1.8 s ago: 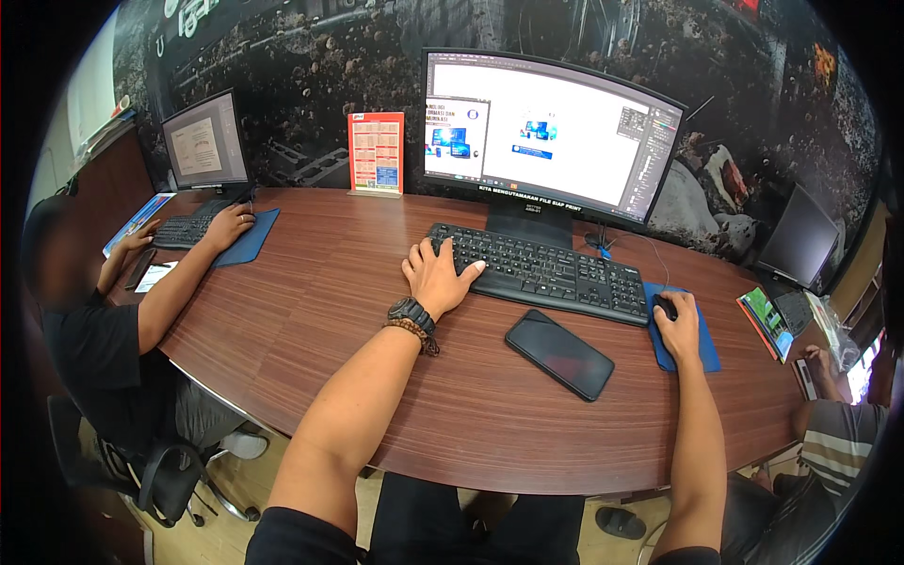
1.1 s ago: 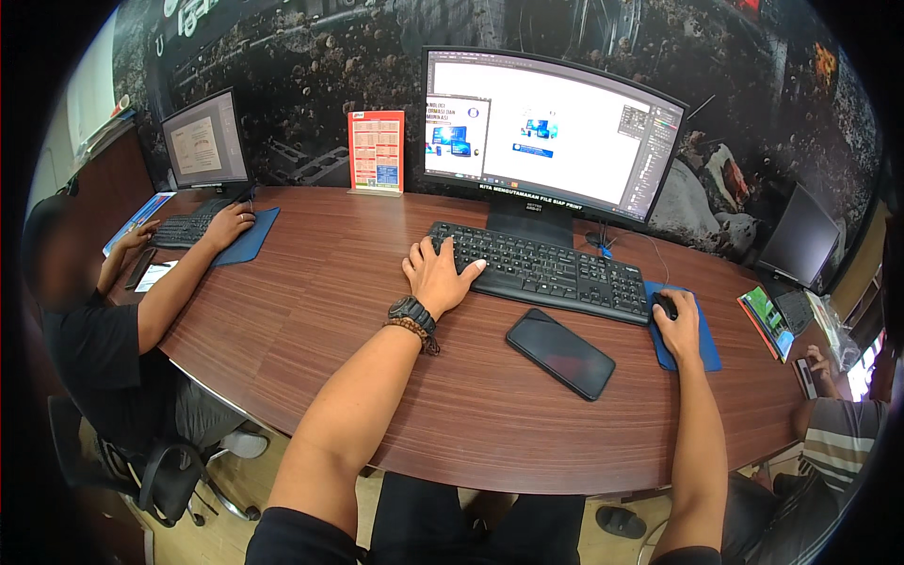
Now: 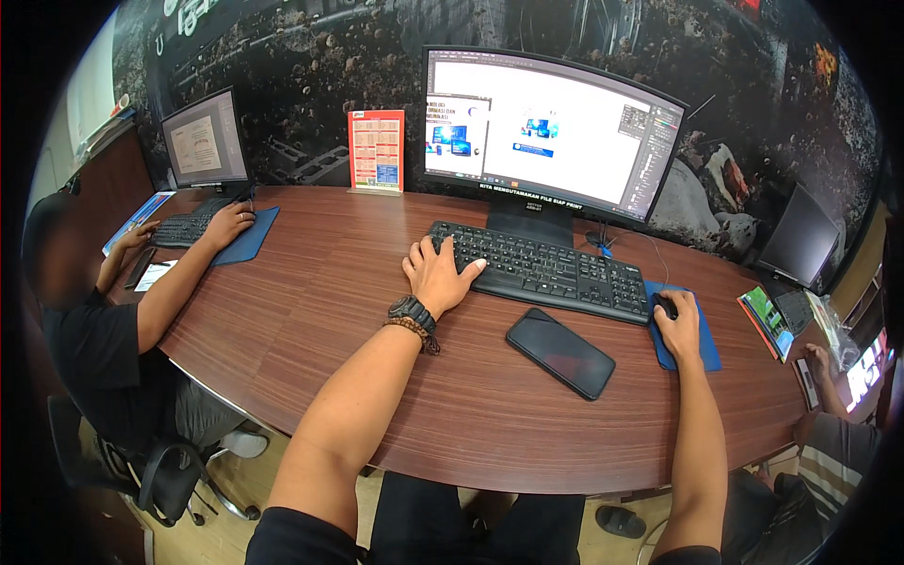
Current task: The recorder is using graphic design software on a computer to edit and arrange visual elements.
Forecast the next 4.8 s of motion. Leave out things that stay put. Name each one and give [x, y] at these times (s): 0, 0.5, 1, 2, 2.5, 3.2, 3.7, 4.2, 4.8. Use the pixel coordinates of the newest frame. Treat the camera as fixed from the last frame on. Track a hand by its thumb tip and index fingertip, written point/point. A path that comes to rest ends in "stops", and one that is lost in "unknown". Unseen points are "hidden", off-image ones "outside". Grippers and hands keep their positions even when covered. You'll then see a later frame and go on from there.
left hand: [481, 264]/[447, 239] [476, 261]/[447, 238] [444, 265]/[451, 237] [445, 265]/[451, 237] [467, 256]/[445, 234] unknown

